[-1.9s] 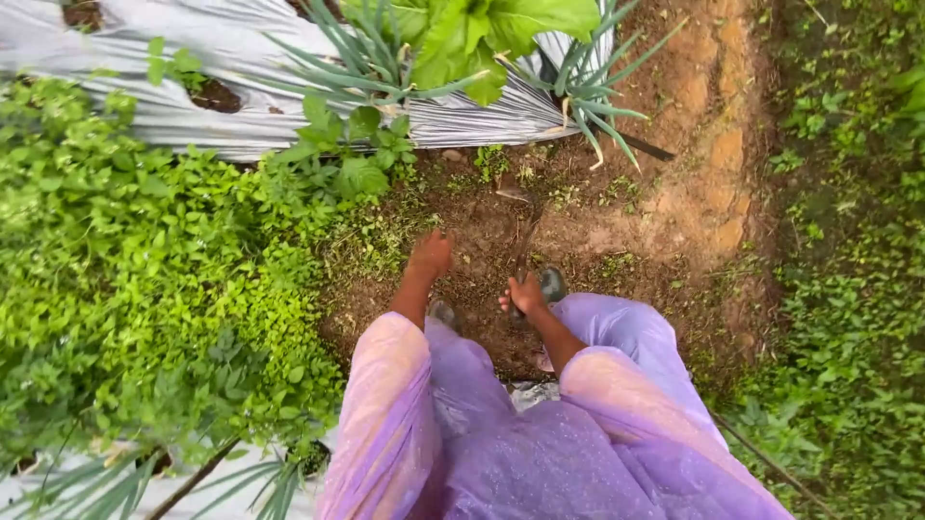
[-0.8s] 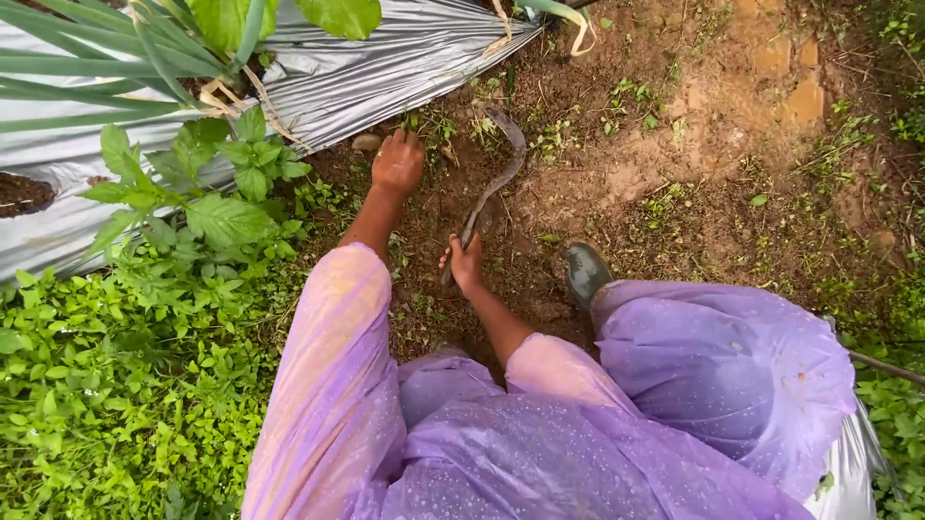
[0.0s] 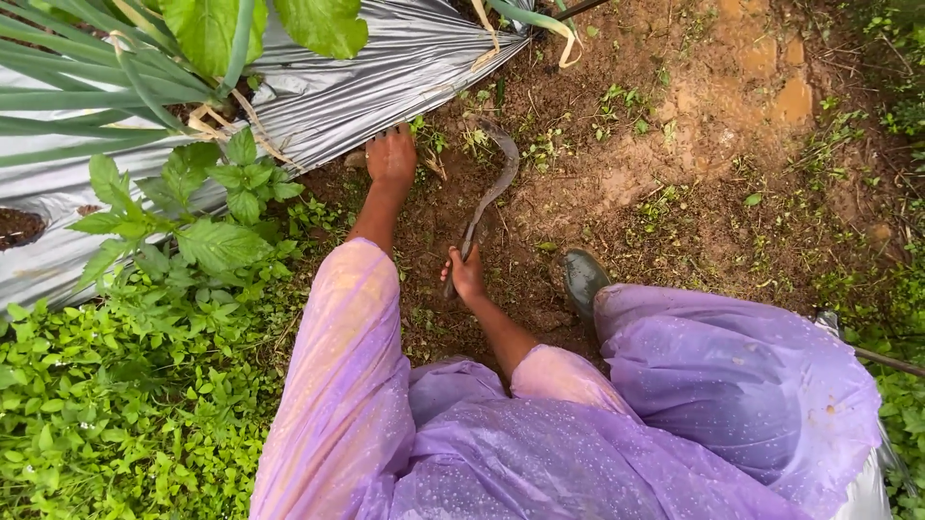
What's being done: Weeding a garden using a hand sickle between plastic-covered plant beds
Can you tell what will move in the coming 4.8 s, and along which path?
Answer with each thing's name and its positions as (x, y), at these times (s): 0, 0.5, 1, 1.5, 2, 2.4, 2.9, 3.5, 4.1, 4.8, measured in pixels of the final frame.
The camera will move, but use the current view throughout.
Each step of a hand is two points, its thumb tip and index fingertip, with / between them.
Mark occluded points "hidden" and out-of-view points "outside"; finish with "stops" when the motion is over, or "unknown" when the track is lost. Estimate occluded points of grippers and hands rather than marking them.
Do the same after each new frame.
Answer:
curved hand sickle: (491, 194) (488, 199) (490, 193) (486, 202) (486, 199) (486, 202) (485, 202) (484, 201) (488, 196) (475, 210)
left hand: (416, 142)/(402, 140) (397, 140)/(396, 139) (415, 135)/(407, 125) (395, 152)/(395, 150) (422, 192)/(425, 165) (401, 179)/(404, 174) (408, 203)/(409, 179) (386, 182)/(392, 178) (418, 210)/(410, 210) (378, 238)/(376, 243)

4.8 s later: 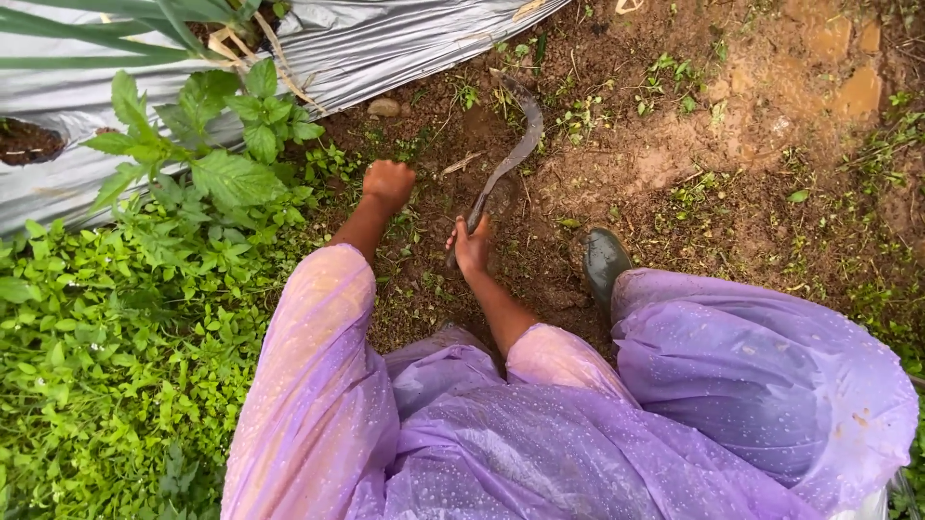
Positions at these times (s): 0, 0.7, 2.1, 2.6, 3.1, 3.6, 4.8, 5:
curved hand sickle: (500, 170) (490, 171) (446, 174) (424, 179) (405, 177) (401, 178) (405, 190) (432, 204)
left hand: (398, 190)/(395, 195) (402, 167)/(399, 163) (343, 197)/(337, 193) (340, 151)/(318, 156) (357, 176)/(359, 186) (348, 192)/(354, 205) (363, 283)/(340, 260) (369, 287)/(338, 259)
right hand: (463, 217)/(466, 212) (454, 222)/(457, 215) (442, 239)/(450, 235) (452, 251)/(464, 224) (439, 225)/(441, 202) (445, 212)/(442, 189) (460, 239)/(460, 210) (481, 261)/(485, 229)

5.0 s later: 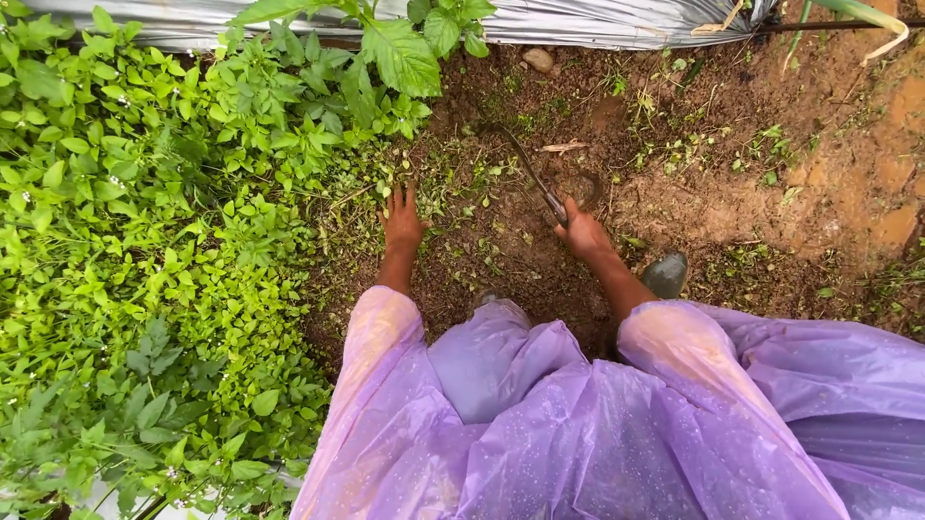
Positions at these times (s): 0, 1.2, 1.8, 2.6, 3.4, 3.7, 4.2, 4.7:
curved hand sickle: (528, 165) (528, 190) (526, 167) (563, 180) (594, 162) (591, 168) (522, 191) (524, 189)
left hand: (428, 222)/(410, 183) (432, 226)/(413, 185) (435, 211)/(435, 161) (482, 203)/(477, 181) (514, 175)/(510, 184) (480, 186)/(475, 182) (450, 204)/(446, 181) (446, 225)/(449, 216)
right hand: (554, 235)/(567, 207) (539, 260)/(554, 233) (552, 232)/(559, 219) (604, 246)/(612, 229) (627, 209)/(638, 199) (640, 230)/(646, 212) (531, 262)/(544, 247) (542, 254)/(553, 239)

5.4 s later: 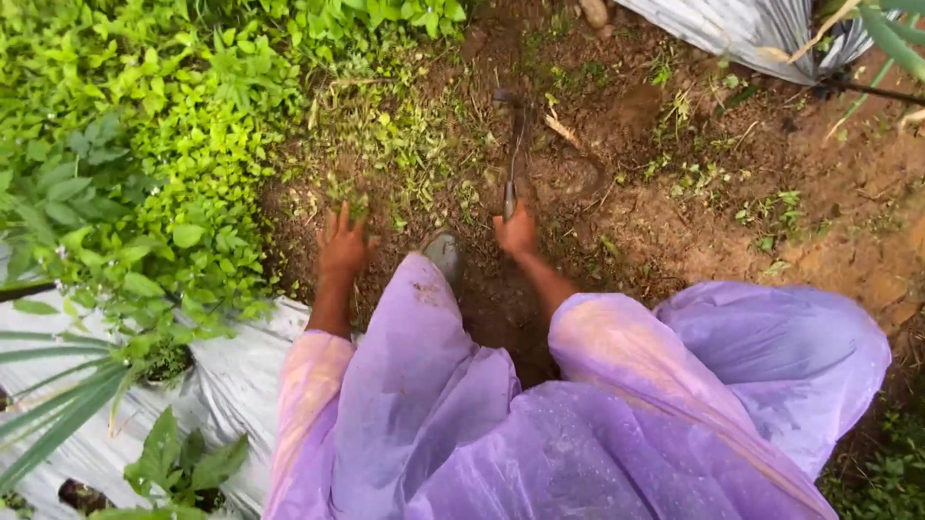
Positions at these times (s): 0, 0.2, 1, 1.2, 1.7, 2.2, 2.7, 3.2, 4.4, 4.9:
curved hand sickle: (515, 147) (511, 172) (510, 163) (535, 131) (514, 127) (504, 123) (524, 77) (524, 99) (513, 115) (519, 79)
clump of cut green weeds: hidden hidden hidden hidden hidden hidden hidden (483, 85) (473, 33) (461, 39)
left hand: (373, 237)/(365, 214) (378, 276)/(360, 236) (385, 245)/(372, 225) (384, 245)/(371, 226) (380, 246)/(367, 230) stops
right hand: (494, 218)/(513, 207) (491, 242)/(510, 231) (497, 227)/(515, 215) (509, 192)/(534, 180) (496, 204)/(519, 186) (504, 199)/(522, 178) (520, 145)/(533, 126) (529, 174)/(544, 154) (506, 193)/(530, 169) (544, 144)/(546, 130)

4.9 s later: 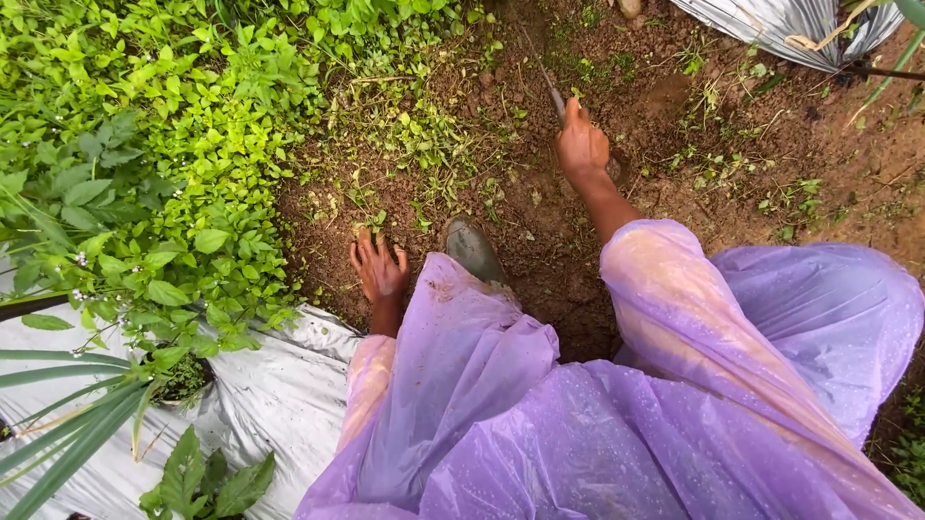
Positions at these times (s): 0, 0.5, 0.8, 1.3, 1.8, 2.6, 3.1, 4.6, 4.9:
curved hand sickle: (541, 65) (558, 88) (520, 121) (542, 96) (526, 127) (493, 105) (537, 93) (543, 81) (502, 119)
clump of cut green weeds: (480, 23) (480, 23) (477, 48) (536, 55) (529, 62) (443, 48) (428, 107) stops
right hand: (566, 131)/(569, 116) (563, 168)/(574, 151) (506, 191)/(518, 178) (521, 164)/(534, 150) (529, 212)/(553, 187) (491, 172)/(504, 153) (522, 173)/(542, 155) (525, 161)/(541, 146) (502, 184)/(512, 173)

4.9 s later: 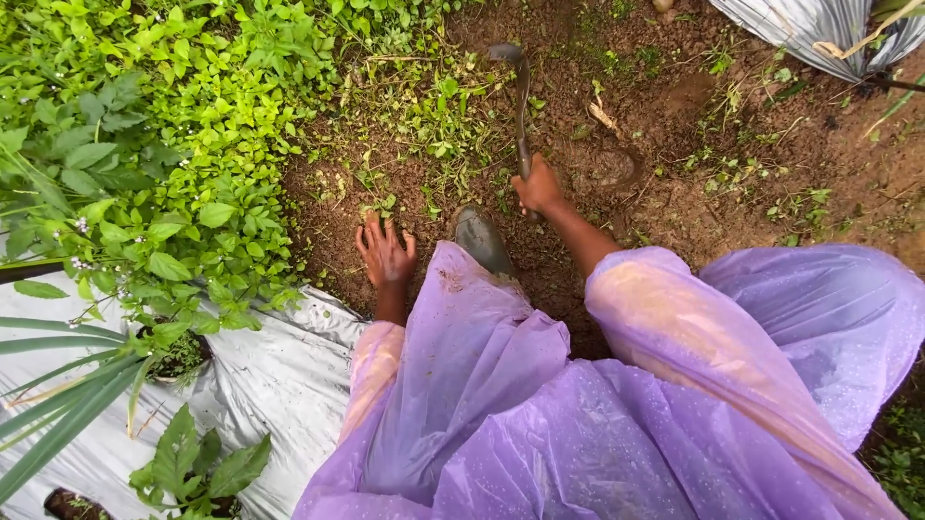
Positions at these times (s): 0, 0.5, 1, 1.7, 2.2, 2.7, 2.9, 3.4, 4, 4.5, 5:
curved hand sickle: (522, 110) (548, 107) (501, 183) (596, 76) (521, 176) (571, 77) (487, 175) (517, 114) (508, 139) (492, 165) (459, 145)
clump of cut green weeds: (445, 92) (445, 92) (442, 159) (449, 138) (443, 125) (432, 135) (432, 135) (432, 135) (432, 135) (445, 168) (442, 177)
left hand: (403, 233)/(388, 219) (402, 233)/(386, 219) (399, 232)/(384, 214) (456, 162)/(437, 132) (474, 176)/(459, 147) (462, 181)/(458, 150) (460, 177)/(449, 132) (460, 182)/(442, 147) (463, 188)/(445, 156) (439, 200)/(392, 173) (373, 246)/(349, 229)
right hand: (517, 176)/(527, 166) (529, 187)/(546, 177) (511, 236)/(519, 229) (553, 156)/(583, 141) (536, 238)/(543, 230) (538, 147)/(564, 138) (501, 225)/(507, 213) (524, 186)/(534, 177) (534, 202)/(540, 193) (543, 215)/(540, 200) (494, 211)/(502, 193)

